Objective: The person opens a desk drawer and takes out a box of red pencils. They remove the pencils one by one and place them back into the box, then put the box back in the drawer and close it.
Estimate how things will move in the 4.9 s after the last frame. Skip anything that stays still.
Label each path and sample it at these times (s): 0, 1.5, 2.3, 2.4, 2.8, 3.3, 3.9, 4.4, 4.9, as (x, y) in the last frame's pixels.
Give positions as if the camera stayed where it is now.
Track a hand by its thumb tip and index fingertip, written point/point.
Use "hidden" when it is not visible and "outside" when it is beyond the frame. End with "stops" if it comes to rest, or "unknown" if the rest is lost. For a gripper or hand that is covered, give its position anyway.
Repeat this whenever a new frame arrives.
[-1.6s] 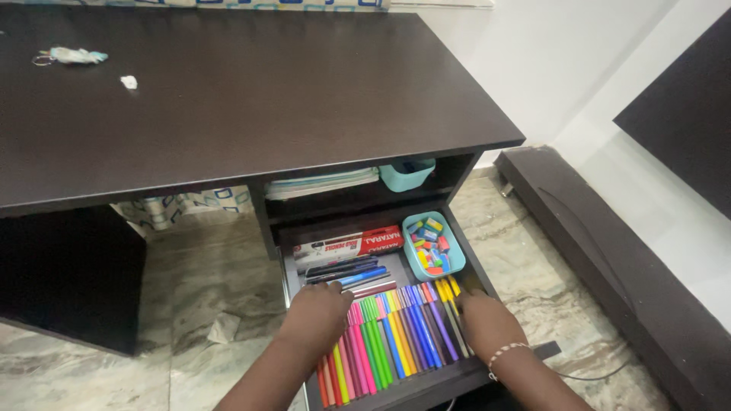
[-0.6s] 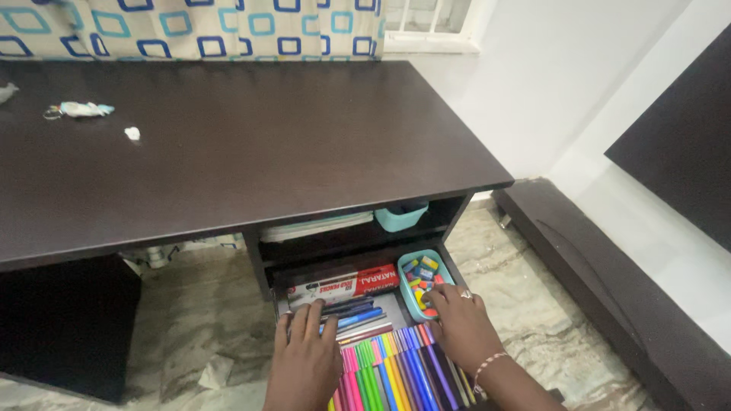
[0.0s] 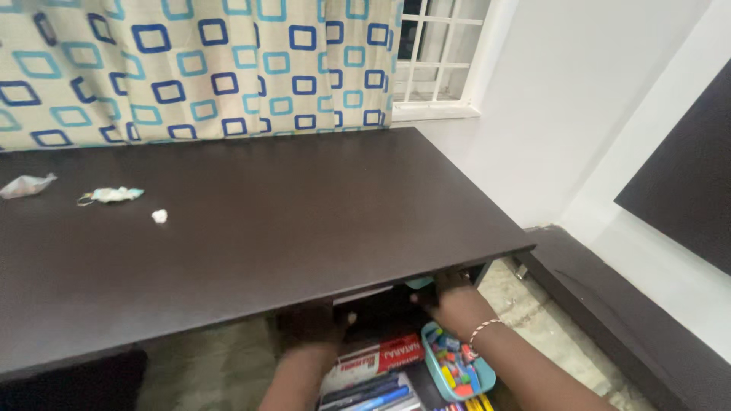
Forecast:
dark desk drawer with metal handle: (394, 382) (394, 382) (394, 382) (394, 382) outside (407, 394) (400, 377) (390, 345) (379, 325)
left hand: (353, 318)/(323, 286) (358, 311)/(331, 299) outside/(314, 367) outside/(319, 400) outside/(327, 404) outside/(366, 378) outside/(354, 347) (365, 366)/(349, 309) (345, 334)/(345, 307)
right hand: (417, 298)/(431, 259) (454, 278)/(450, 273) outside/(517, 375) outside/(511, 400) outside/(495, 395) (473, 382)/(469, 337) (454, 339)/(454, 308) (430, 295)/(442, 273) (408, 338)/(398, 326)

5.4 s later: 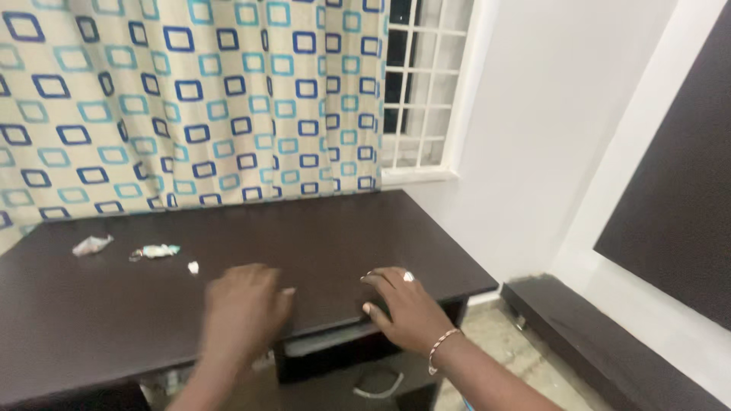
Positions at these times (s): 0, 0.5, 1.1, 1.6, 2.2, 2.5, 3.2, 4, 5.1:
dark desk drawer with metal handle: (365, 377) (365, 377) (365, 377) (365, 377) (365, 377) (401, 384) outside outside outside
white and teal toy keychain: (158, 251) (158, 251) (94, 234) (167, 263) (269, 303) (329, 326) outside outside outside
small clear plastic packet: (91, 245) (91, 245) (68, 240) (116, 242) (264, 289) (389, 340) (384, 410) outside outside
left hand: (285, 299)/(266, 287) (180, 272)/(158, 239) (107, 254)/(70, 239) (119, 258)/(93, 250) (251, 293)/(246, 279) (367, 359)/(369, 336) outside/(364, 409) outside outside
right hand: (368, 309)/(369, 279) (354, 287)/(373, 247) (345, 261)/(366, 236) (349, 260)/(366, 235) (378, 335)/(378, 330) outside/(386, 403) outside outside outside

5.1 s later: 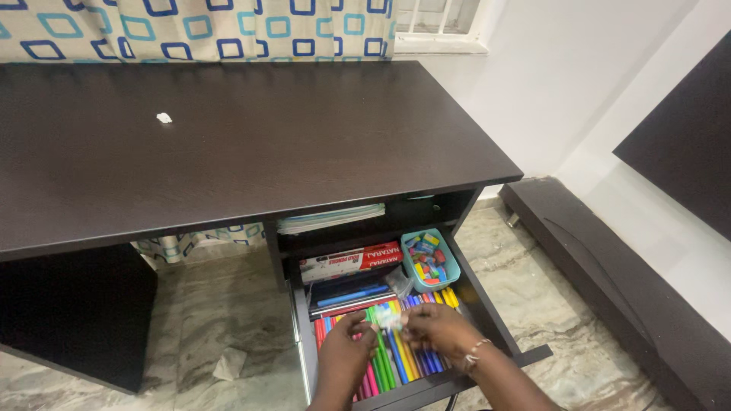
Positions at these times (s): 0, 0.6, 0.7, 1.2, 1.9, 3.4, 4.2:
dark desk drawer with metal handle: (394, 314) (394, 314) (394, 314) (399, 325) (385, 280) (366, 244) (352, 334)
white and teal toy keychain: (387, 320) (399, 282) (400, 282) (402, 283) hidden hidden hidden
left hand: (375, 329)/(367, 320) (384, 366)/(373, 349) (380, 367)/(359, 342) (407, 406)/(377, 348) (380, 309)/(354, 248) (356, 252)/(334, 207) (289, 175)/(271, 161)
right hand: (405, 319)/(405, 319) (415, 296)/(418, 287) (420, 301)/(423, 290) (434, 339)/(431, 304) (397, 251)/(398, 228) (367, 233)/(383, 199) (310, 189)/(325, 150)

